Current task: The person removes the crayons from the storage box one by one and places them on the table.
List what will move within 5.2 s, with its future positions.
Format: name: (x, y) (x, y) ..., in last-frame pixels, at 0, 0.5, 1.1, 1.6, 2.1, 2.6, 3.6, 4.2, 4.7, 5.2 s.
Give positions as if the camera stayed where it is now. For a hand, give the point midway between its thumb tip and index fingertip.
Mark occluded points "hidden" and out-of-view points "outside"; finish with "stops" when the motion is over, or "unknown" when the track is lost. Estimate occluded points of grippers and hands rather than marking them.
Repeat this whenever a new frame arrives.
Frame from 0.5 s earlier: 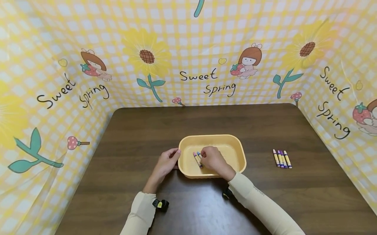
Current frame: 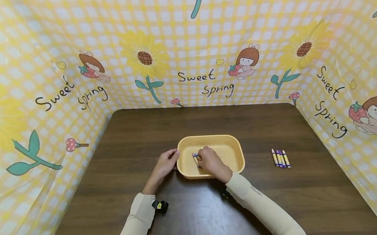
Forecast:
blue crayon with yellow wrapper: (197, 159) (201, 158) (217, 148) (256, 141) (290, 147) (291, 158) (290, 161) stops
right hand: (195, 161) (194, 157) (211, 146) (250, 139) (283, 144) (282, 155) (262, 133) (223, 129) (199, 140) (188, 151)

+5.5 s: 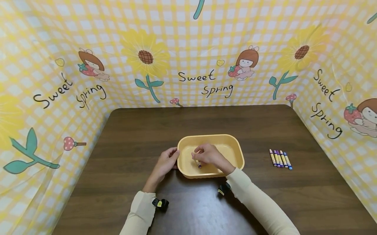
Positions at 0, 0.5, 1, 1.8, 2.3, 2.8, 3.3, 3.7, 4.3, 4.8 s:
pink crayon with yellow wrapper: (197, 161) (196, 160) (196, 159) (207, 153) (220, 148) (243, 142) (280, 144) (295, 151) (295, 159) (292, 160)
right hand: (187, 155) (189, 160) (189, 158) (199, 150) (213, 145) (237, 141) (274, 142) (288, 149) (283, 157) (284, 157)

